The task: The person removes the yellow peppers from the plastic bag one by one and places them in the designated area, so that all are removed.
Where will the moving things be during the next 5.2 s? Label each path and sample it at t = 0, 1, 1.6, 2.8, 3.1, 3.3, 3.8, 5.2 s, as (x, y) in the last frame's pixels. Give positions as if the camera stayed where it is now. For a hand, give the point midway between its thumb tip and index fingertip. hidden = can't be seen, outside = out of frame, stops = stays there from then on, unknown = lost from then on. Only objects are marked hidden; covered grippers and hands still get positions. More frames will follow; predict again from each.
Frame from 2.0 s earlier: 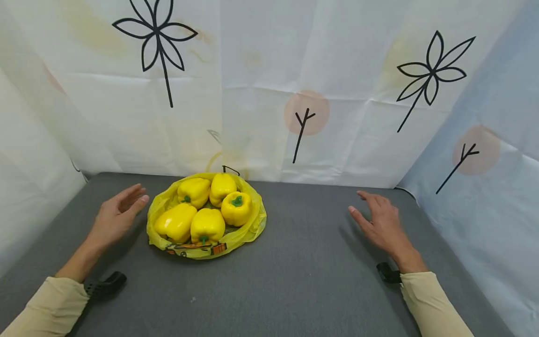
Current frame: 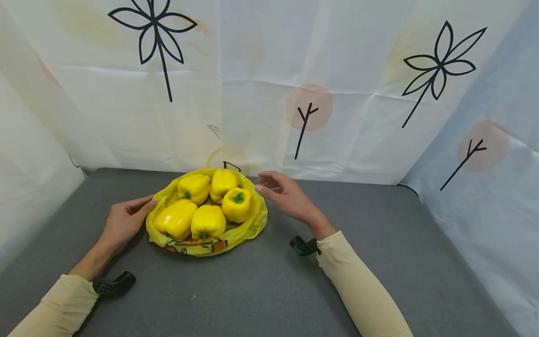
yellow bell pepper: (237, 205) (236, 205) (235, 214) (237, 217) (240, 210) (249, 199) (275, 186) (279, 188)
right hand: (255, 182) (242, 194) (240, 204) (234, 214) (237, 206) (245, 197) (274, 180) (279, 181)

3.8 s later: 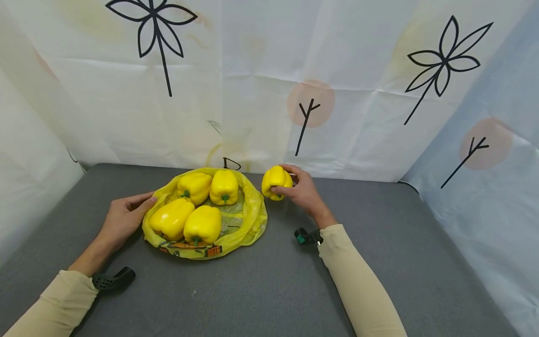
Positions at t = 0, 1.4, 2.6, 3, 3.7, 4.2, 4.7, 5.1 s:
right hand: (274, 177) (280, 178) (281, 178) (281, 178) (285, 166) (259, 171) (220, 201) (212, 214)

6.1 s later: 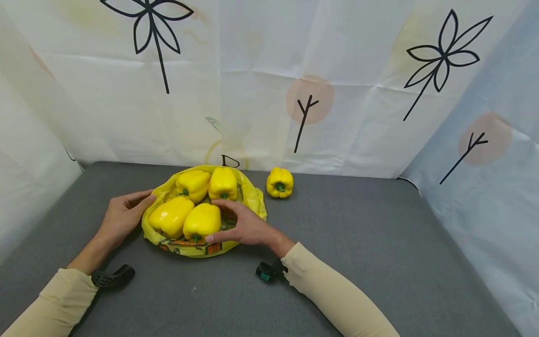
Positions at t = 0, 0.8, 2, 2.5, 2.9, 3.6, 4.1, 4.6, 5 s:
yellow bell pepper: (202, 223) (212, 204) (275, 177) (306, 173) (312, 175) (309, 185) stops
right hand: (209, 219) (219, 199) (282, 173) (312, 170) (320, 171) (317, 180) stops

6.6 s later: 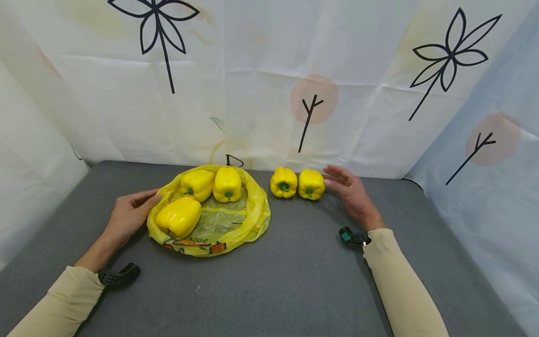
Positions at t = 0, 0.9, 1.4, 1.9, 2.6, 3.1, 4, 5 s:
right hand: (326, 174) (320, 168) (297, 168) (270, 166) (239, 167) (227, 164) (225, 170) (224, 176)

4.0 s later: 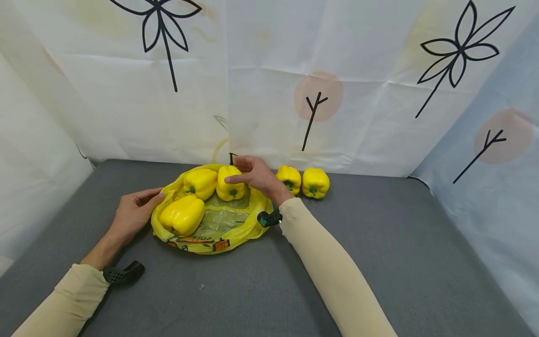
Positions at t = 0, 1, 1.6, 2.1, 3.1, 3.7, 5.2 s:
yellow bell pepper: (230, 183) (230, 184) (230, 184) (231, 182) (243, 182) (269, 185) (328, 172)
right hand: (228, 168) (227, 175) (227, 178) (229, 175) (241, 175) (266, 181) (328, 166)

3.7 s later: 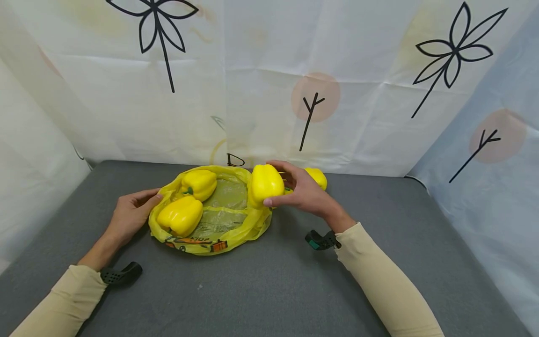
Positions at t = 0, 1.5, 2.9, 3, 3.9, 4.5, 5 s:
yellow bell pepper: (267, 185) (325, 172) (343, 184) stops
right hand: (264, 181) (326, 166) (345, 177) stops

